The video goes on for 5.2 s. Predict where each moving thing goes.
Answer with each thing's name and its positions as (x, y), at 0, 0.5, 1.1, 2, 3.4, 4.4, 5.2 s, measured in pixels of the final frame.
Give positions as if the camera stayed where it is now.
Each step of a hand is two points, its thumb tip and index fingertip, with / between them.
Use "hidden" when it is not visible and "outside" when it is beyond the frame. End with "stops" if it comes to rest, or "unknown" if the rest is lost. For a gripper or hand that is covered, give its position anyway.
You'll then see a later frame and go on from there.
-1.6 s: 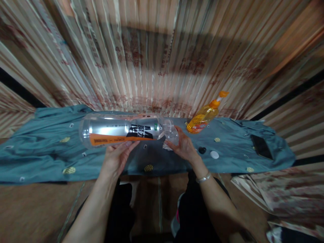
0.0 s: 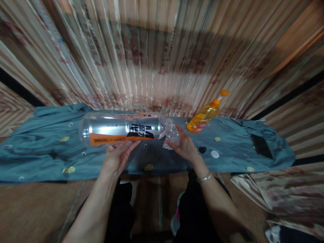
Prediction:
left hand: (134, 140)/(122, 138) (134, 141)/(122, 138) (135, 141)/(122, 141) (133, 140)/(121, 140) (134, 142)/(124, 144) (133, 140)/(125, 140) (132, 141)/(118, 151)

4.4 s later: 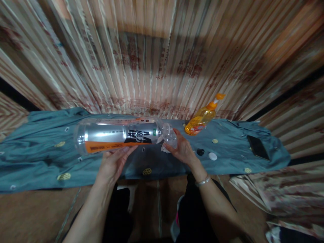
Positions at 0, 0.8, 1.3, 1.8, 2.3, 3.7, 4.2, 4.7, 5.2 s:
left hand: (131, 145)/(122, 145) (130, 146)/(115, 156) (131, 147)/(118, 151) (130, 146)/(121, 145) (129, 146)/(119, 149) (131, 147)/(120, 143) (132, 146)/(120, 138) (131, 146)/(120, 139) (131, 145)/(122, 144)

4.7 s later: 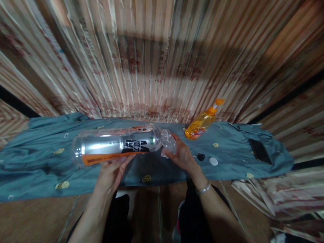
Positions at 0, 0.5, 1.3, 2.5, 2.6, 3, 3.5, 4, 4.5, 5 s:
left hand: (130, 156)/(119, 148) (129, 154)/(120, 152) (129, 154)/(117, 149) (127, 154)/(118, 153) (128, 154)/(118, 151) (131, 154)/(120, 152) (128, 152)/(119, 147) (128, 151)/(118, 149) (129, 153)/(121, 144) (132, 154)/(123, 140)

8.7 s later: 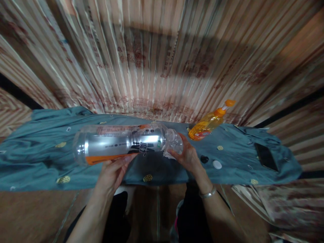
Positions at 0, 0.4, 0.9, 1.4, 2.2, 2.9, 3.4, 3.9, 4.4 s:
left hand: (134, 154)/(124, 143) (136, 156)/(124, 141) (135, 155)/(126, 139) (135, 154)/(124, 143) (134, 154)/(124, 143) (134, 153)/(122, 146) (133, 152)/(122, 150) (133, 153)/(123, 155) (134, 154)/(122, 160)

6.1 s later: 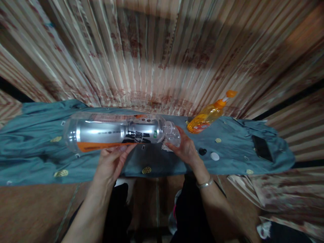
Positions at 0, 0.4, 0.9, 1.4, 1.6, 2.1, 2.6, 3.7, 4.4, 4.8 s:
large plastic bottle with silver and orange label: (116, 132) (116, 132) (116, 131) (116, 132) (117, 133) (121, 134) (127, 133) (132, 129) (130, 128) (130, 126)
small clear plastic bottle: (172, 134) (172, 134) (172, 134) (172, 134) (173, 134) (171, 132) (173, 131) stops
left hand: (130, 145)/(122, 148) (130, 145)/(121, 149) (131, 146)/(120, 149) (130, 146)/(120, 150) (129, 145)/(119, 149) (129, 145)/(119, 144) (130, 140)/(123, 140) (134, 136)/(126, 136) (130, 134)/(126, 134) (126, 131)/(122, 130)
right hand: (167, 143)/(173, 127) (167, 143)/(172, 126) (167, 143)/(172, 126) (167, 143)/(172, 126) (166, 143)/(172, 126) (166, 141)/(172, 125) (167, 140)/(171, 125) (169, 136)/(175, 123) (169, 135)/(175, 122) (167, 138)/(174, 122)

